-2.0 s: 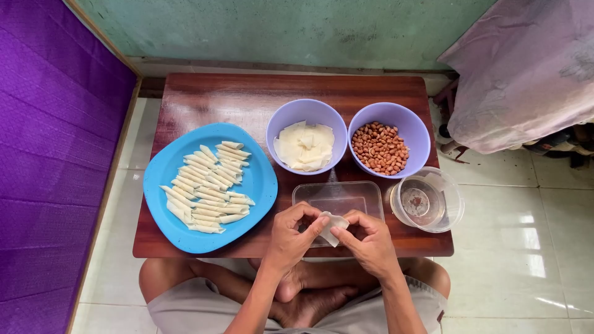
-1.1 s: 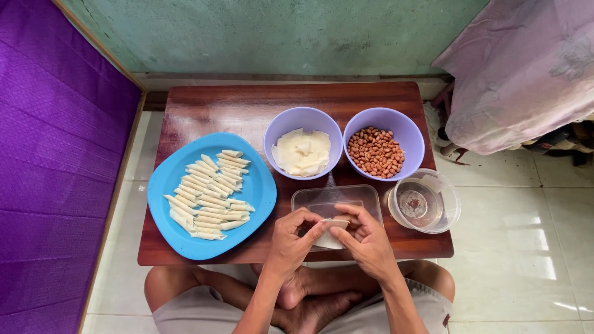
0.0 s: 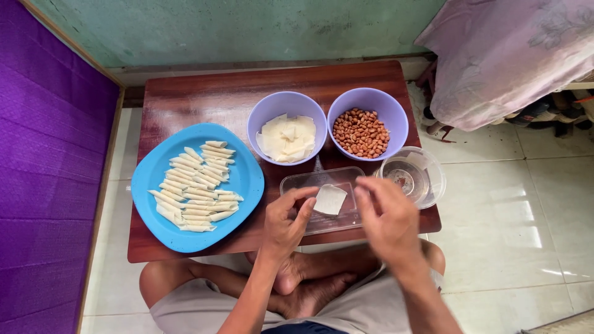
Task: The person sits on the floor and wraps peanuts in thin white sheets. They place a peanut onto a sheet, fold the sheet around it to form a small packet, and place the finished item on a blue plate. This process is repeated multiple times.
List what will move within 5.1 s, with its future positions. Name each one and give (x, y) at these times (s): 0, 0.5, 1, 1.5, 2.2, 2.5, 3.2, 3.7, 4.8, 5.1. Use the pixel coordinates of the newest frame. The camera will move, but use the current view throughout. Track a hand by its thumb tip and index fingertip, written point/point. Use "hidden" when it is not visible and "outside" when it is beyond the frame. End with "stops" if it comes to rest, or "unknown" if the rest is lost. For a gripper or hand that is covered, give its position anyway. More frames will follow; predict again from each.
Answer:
reddish-brown peanut: hidden hidden hidden (364, 129) (357, 163) (338, 199) hidden hidden hidden hidden
left hand: (316, 199)/(321, 189) (339, 163)/(338, 150) (335, 165)/(337, 154) (334, 164)/(337, 154) (331, 200)/(338, 194) (331, 226)/(330, 213) (323, 223)/(323, 221) stops
right hand: (356, 191)/(355, 182) (352, 146)/(346, 131) (374, 138)/(366, 135) (369, 133)/(365, 132) (358, 168)/(353, 164) (339, 204)/(334, 201) (325, 209)/(318, 205) (333, 208)/(333, 198) (350, 213)/(351, 204) (351, 216)/(353, 208)

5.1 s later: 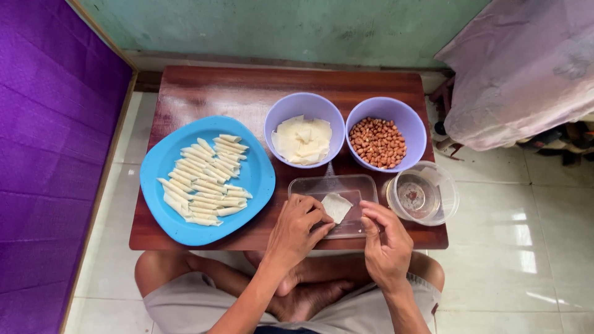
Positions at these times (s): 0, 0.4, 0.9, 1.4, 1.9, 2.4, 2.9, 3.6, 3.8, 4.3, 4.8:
right hand: (362, 220)/(364, 211) (357, 217)/(358, 208) (355, 217)/(357, 208) (355, 217)/(356, 209) (356, 217)/(357, 208) (351, 214)/(351, 205) (347, 207)/(344, 203) (340, 214)/(337, 209) (345, 212)/(341, 207) (337, 216)/(332, 213) (334, 216)/(332, 215)

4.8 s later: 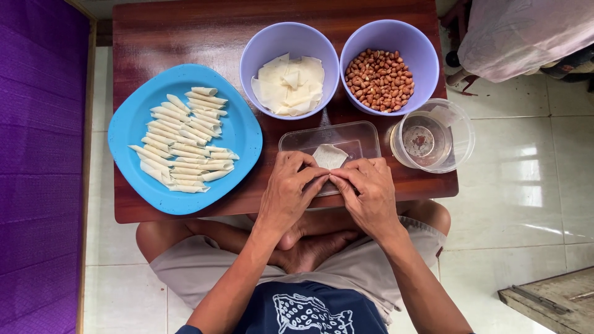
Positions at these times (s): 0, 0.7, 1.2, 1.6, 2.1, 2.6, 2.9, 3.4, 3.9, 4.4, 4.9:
thin white wrapper sheet: (329, 159) (326, 156) (326, 155) (326, 155) (323, 163) (327, 164) (327, 168) (330, 160) (319, 161) (328, 169) (325, 179)
left hand: (326, 176)/(326, 176) (323, 173)/(324, 169) (323, 170)/(322, 170) (323, 171)/(322, 167) (338, 179)/(331, 155) (336, 174)/(330, 161) (339, 179)/(332, 163) (341, 174)/(331, 162) (333, 171)/(322, 165) (338, 182)/(328, 174) (338, 197)/(325, 167)
right hand: (330, 175)/(328, 173) (330, 169)/(328, 169) (328, 169)/(327, 170) (328, 168)/(326, 166) (335, 167)/(332, 164) (337, 171)/(326, 173) (339, 178)/(321, 174) (343, 169)/(319, 181) (359, 166)/(345, 155) (340, 177)/(328, 176) (336, 190)/(323, 185)

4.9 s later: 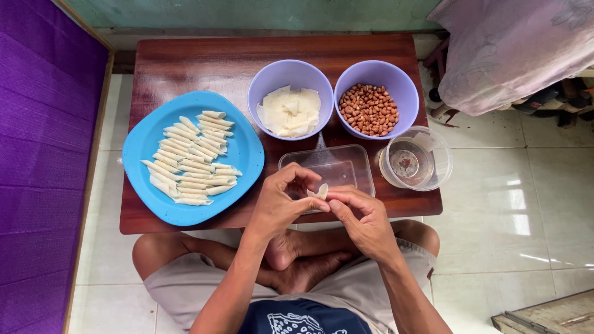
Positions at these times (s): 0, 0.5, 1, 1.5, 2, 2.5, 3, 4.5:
thin white wrapper sheet: (321, 192) (317, 194) (319, 197) (329, 183) (325, 186) (325, 181) (322, 193) (304, 177)
left hand: (332, 208)/(321, 181) (334, 214)/(323, 171) (336, 222)/(330, 177) (330, 194)/(325, 183) (328, 195)/(319, 189) (326, 191)/(323, 185) (327, 203)/(318, 186) (283, 169)/(306, 189)
right hand: (330, 201)/(319, 197) (331, 203)/(314, 196) (325, 200)/(310, 205) (331, 189)/(324, 185) (328, 189)/(318, 193) (328, 187)/(324, 183) (330, 198)/(315, 195) (300, 186)/(290, 186)

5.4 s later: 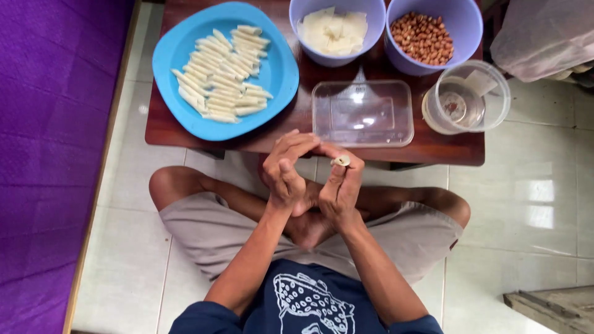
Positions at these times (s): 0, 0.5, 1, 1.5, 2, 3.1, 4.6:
thin white wrapper sheet: (342, 161) (322, 178) (324, 172) (328, 164) (329, 161) (325, 159) (254, 67)
left hand: (278, 179)/(318, 139) (275, 180)/(309, 148) (281, 176)/(308, 146) (278, 173)/(309, 145) (275, 170)/(309, 142) (285, 163)/(314, 138) (236, 67)/(244, 62)
right hand: (336, 159)/(323, 147) (321, 166)/(315, 153) (327, 170)/(322, 158) (332, 165)/(325, 154) (330, 164)/(324, 153) (324, 161)/(319, 148) (270, 69)/(272, 75)

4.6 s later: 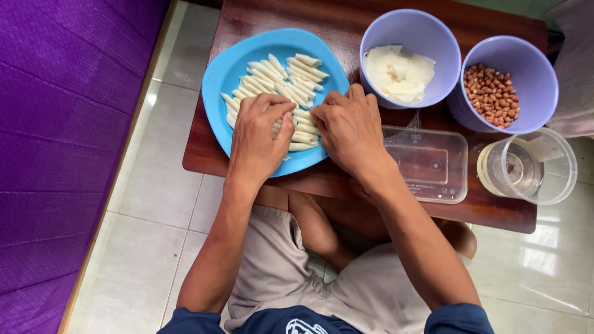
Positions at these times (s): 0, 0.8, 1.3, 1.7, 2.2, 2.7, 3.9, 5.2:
thin white wrapper sheet: (304, 115) (303, 121) (303, 120) (307, 114) (314, 104) stops
blue plastic plate: (276, 100) (276, 100) (276, 100) (276, 100) (276, 100) (276, 100) (267, 108) (264, 102)
left hand: (288, 114)/(295, 108) (287, 114)/(298, 105) (290, 113)/(302, 104) (328, 116)/(342, 103) (383, 144)/(402, 132) (376, 133)/(394, 124) (311, 160)/(313, 152) (358, 90)/(388, 80)
right hand: (317, 115)/(317, 119) (316, 123)/(317, 126) (310, 117)/(315, 120) (369, 132)/(360, 119) (395, 149)/(389, 138) (381, 142)/(373, 132) (336, 143)/(329, 134) (393, 93)/(390, 78)

